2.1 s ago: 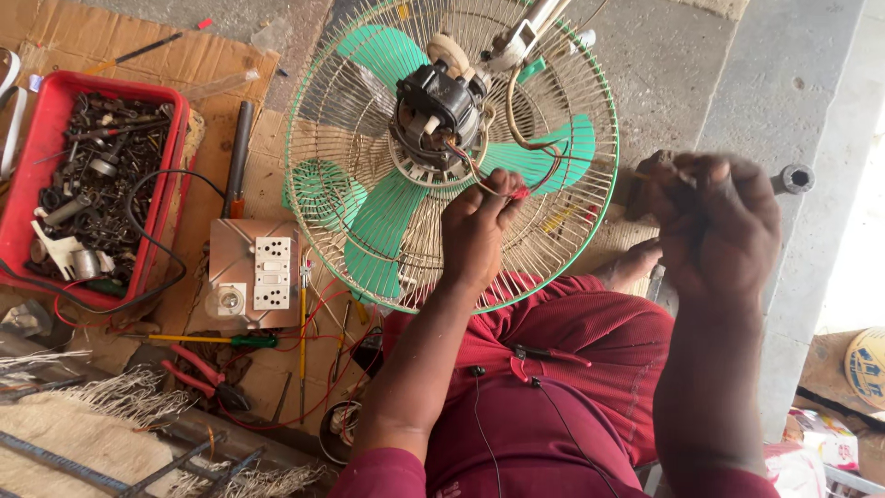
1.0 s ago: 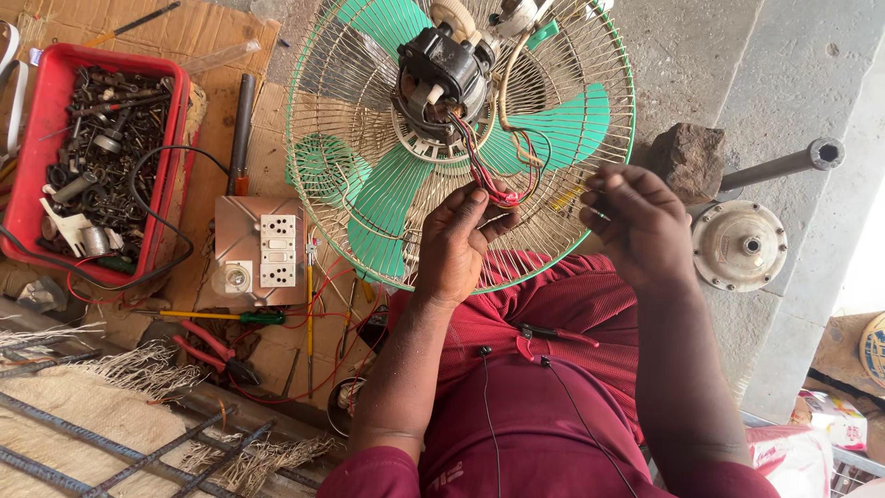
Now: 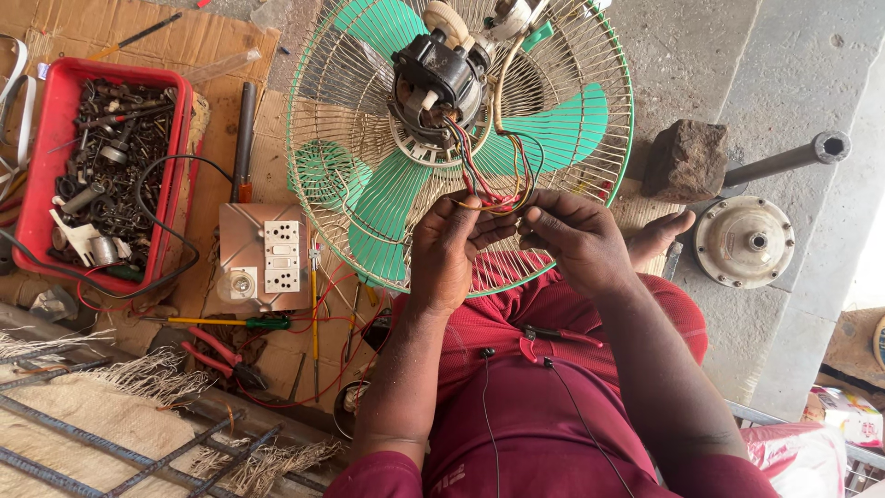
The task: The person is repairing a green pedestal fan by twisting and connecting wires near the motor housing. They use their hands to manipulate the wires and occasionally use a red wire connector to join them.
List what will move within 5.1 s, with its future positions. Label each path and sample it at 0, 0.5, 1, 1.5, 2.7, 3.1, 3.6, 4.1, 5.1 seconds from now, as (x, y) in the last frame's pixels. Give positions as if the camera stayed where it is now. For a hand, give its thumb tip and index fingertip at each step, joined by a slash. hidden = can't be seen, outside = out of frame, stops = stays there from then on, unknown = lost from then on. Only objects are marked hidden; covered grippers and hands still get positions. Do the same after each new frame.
fan motor wire bundle: (481, 180) (484, 177) (475, 181) (473, 177) (466, 165) (471, 168) stops
red insulating tape piece: (498, 202) (502, 199) (488, 205) (484, 203) (486, 183) (486, 183) (487, 185) (493, 187) (481, 190)
short thin black wire: (525, 217) (521, 221) (517, 226) (516, 224) (575, 87) (514, 225) hidden hidden hidden
left hand: (470, 201)/(489, 194) (481, 208)/(495, 198) (471, 209)/(473, 208) (465, 206)/(470, 203) (464, 209)/(462, 203) (454, 199)/(472, 187) (472, 199)/(478, 186) (480, 196)/(492, 185) (476, 192)/(487, 195)
right hand: (538, 214)/(521, 199) (536, 199)/(528, 199) (550, 188)/(545, 184) (540, 208)/(535, 197) (571, 118)/(563, 121) (544, 206)/(539, 192) (499, 239)/(497, 206) (508, 203)/(502, 202) (485, 218)/(490, 207)

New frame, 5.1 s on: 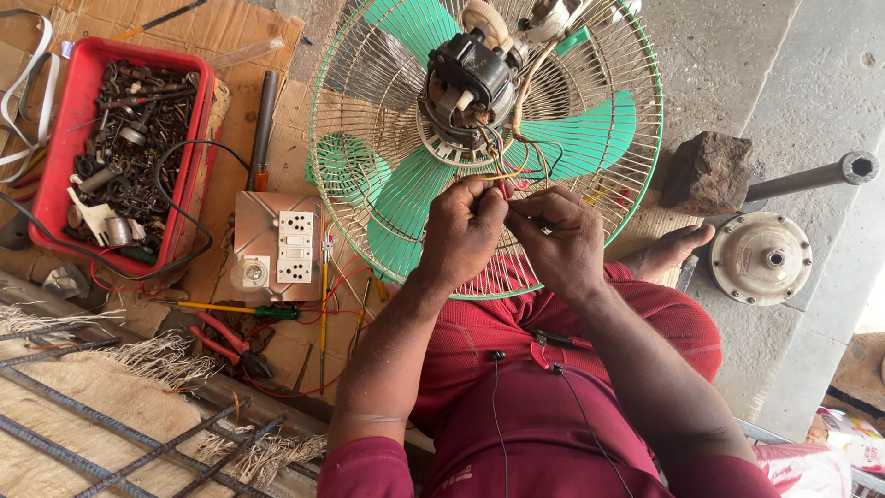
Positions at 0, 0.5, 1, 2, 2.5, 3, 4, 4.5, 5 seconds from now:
fan motor wire bundle: (498, 163) (500, 163) (496, 164) (492, 165) (491, 169) (491, 167) (489, 178) (487, 175) (480, 174)
red insulating tape piece: (503, 190) (507, 194) (501, 197) (493, 193) (492, 201) (491, 200) (488, 198) (493, 215) (487, 202)
left hand: (499, 191)/(509, 194) (501, 190)/(513, 195) (488, 198)/(479, 168) (498, 200)/(489, 204) (488, 201)/(485, 198) (483, 207)/(489, 184) (480, 198)/(474, 180) (490, 199)/(480, 184) (484, 205)/(485, 189)
right hand: (506, 218)/(512, 207) (515, 217)/(513, 214) (504, 220)/(508, 212) (502, 216)/(503, 207) (500, 230)/(498, 217) (510, 245)/(503, 227) (495, 234)/(494, 219) stops

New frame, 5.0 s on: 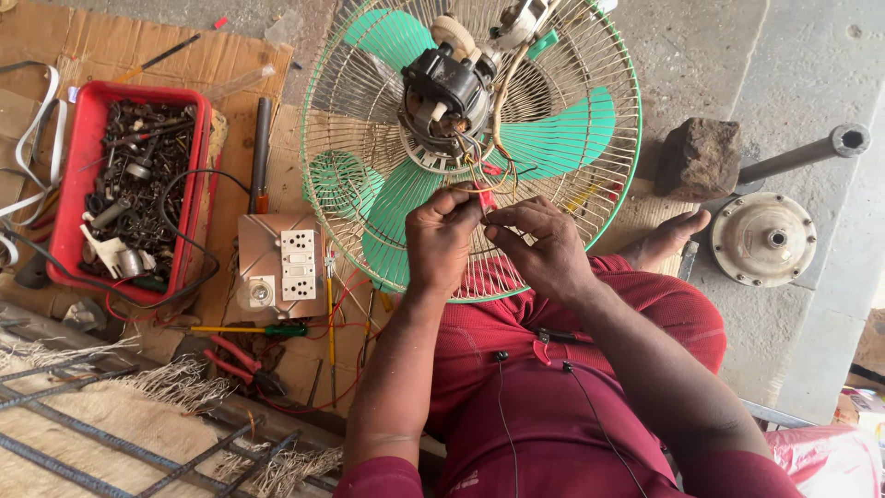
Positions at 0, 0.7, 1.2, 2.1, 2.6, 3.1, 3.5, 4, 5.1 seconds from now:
red insulating tape piece: (485, 199) (465, 196) (485, 192) (487, 195) (479, 196) (565, 187) (648, 178) stops
left hand: (482, 202)/(482, 187) (459, 203)/(458, 192) (465, 202)/(464, 178) (480, 207)/(488, 197) (465, 202)/(463, 195) (574, 243)/(578, 229) (474, 216)/(467, 197) (485, 211)/(466, 182) (476, 222)/(457, 200)
right hand: (490, 233)/(490, 220) (491, 231)/(491, 218) (491, 234)/(491, 216) (491, 235)/(489, 219) (492, 232)/(490, 217) (490, 239)/(487, 218) (492, 227)/(491, 199) (494, 209)/(481, 192) (497, 211)/(498, 203)

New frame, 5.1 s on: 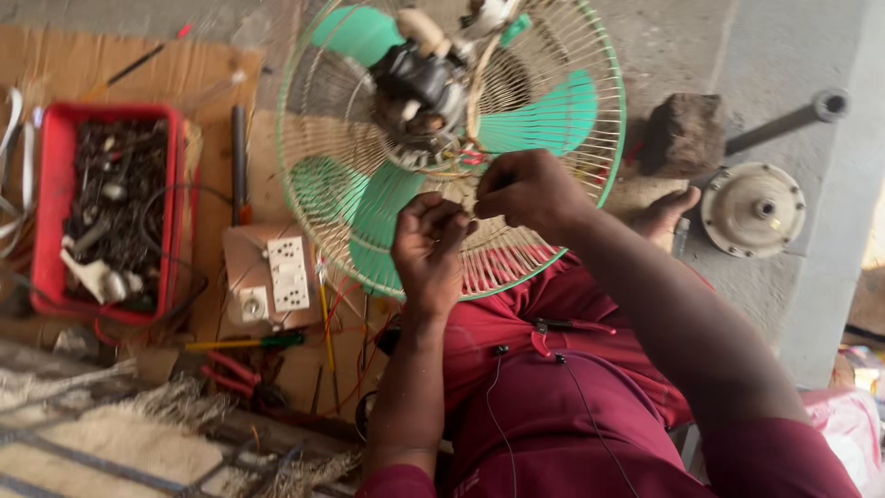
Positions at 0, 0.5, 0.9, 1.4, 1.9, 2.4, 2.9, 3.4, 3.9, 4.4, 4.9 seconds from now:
fan motor wire bundle: (456, 169) (450, 169) (450, 157) (456, 158) (458, 160) (449, 145) (474, 146) (454, 139) (448, 141) (454, 144) (464, 148)
short thin black wire: hidden (472, 220) (478, 220) (497, 236) (509, 243) (536, 208) (522, 144) hidden hidden hidden hidden
left hand: (461, 219)/(440, 199) (463, 220)/(444, 200) (466, 222)/(448, 201) (478, 239)/(459, 218) (494, 258)/(482, 237) (528, 192)/(529, 162) (512, 144)/(508, 134) (499, 165)/(493, 165) (478, 158)/(469, 155) (493, 173)/(487, 168) (519, 192)/(519, 181)
right hand: (482, 206)/(482, 198) (472, 195)/(471, 193) (470, 200)/(468, 196) (488, 199)/(493, 195) (517, 208)/(507, 199) (557, 234)/(539, 226) (528, 167)/(517, 161) (514, 146)/(509, 143) (507, 149)/(511, 142) (509, 169)/(523, 151) (532, 204)/(527, 191)

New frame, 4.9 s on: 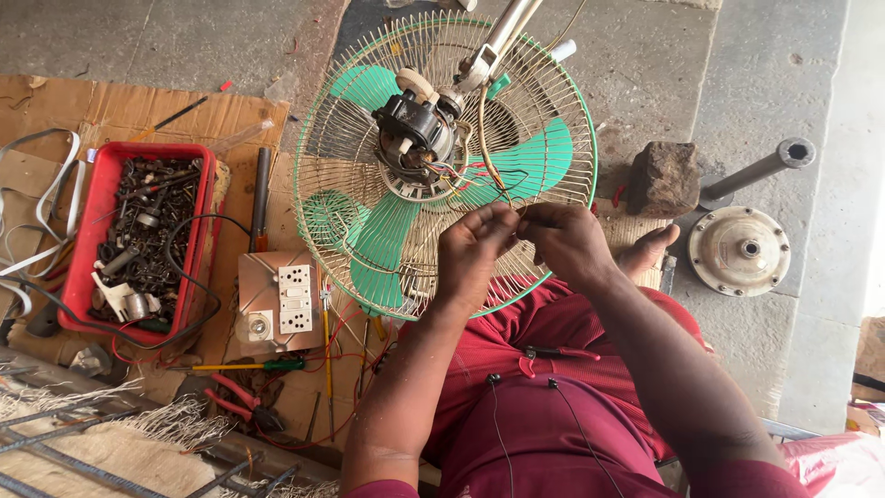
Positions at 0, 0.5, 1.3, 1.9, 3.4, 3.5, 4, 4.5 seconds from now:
fan motor wire bundle: (463, 180) (459, 176) (450, 178) (449, 173) (466, 192) (472, 190) (444, 186) (449, 186)
short thin black wire: hidden (504, 240) (489, 289) hidden (499, 221) (536, 203) (544, 218) (543, 214)
left hand: (507, 215)/(508, 207) (500, 196)/(506, 198) (476, 224)/(482, 224) (446, 211)/(438, 192) (416, 221)/(428, 231) (415, 221)/(425, 230) (386, 220)/(396, 231) (465, 200)/(461, 194)
right hand: (520, 228)/(517, 217) (518, 260)/(507, 252) (509, 309)/(499, 293) (511, 311)/(502, 297) (539, 219)/(537, 217) (544, 221)/(543, 216) (577, 211)/(575, 200) (579, 215)/(577, 205)

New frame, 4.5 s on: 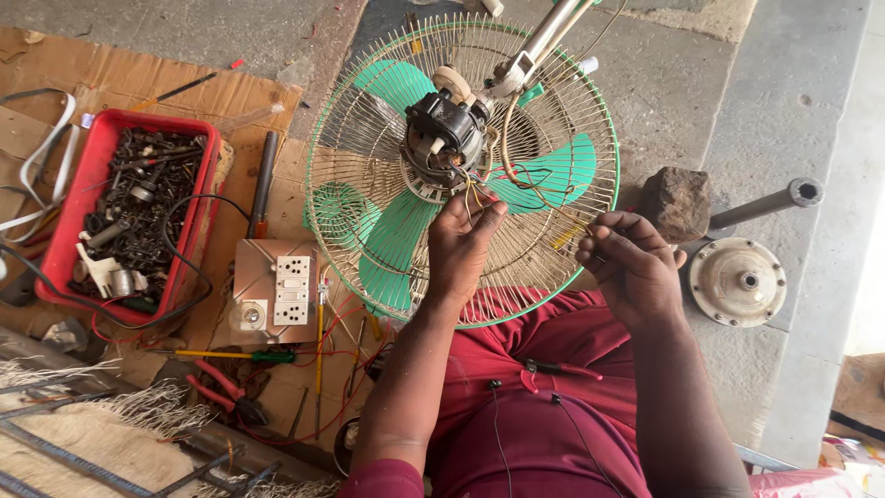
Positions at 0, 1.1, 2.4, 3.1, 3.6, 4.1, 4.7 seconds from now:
short thin black wire: (570, 228) (492, 241) (482, 241) (463, 233) (473, 239) (497, 253) (503, 253)
left hand: (495, 206)/(490, 200) (487, 209)/(494, 214) (477, 242)/(459, 219) (483, 245)/(452, 224) (486, 244)/(452, 229) (473, 243)/(467, 230) (498, 215)/(474, 210)
right hand: (607, 233)/(606, 222) (508, 227)/(496, 220) (495, 225)/(485, 221) (496, 232)/(484, 226) (499, 234)/(486, 227) (517, 238)/(511, 237) (517, 237)/(511, 236)

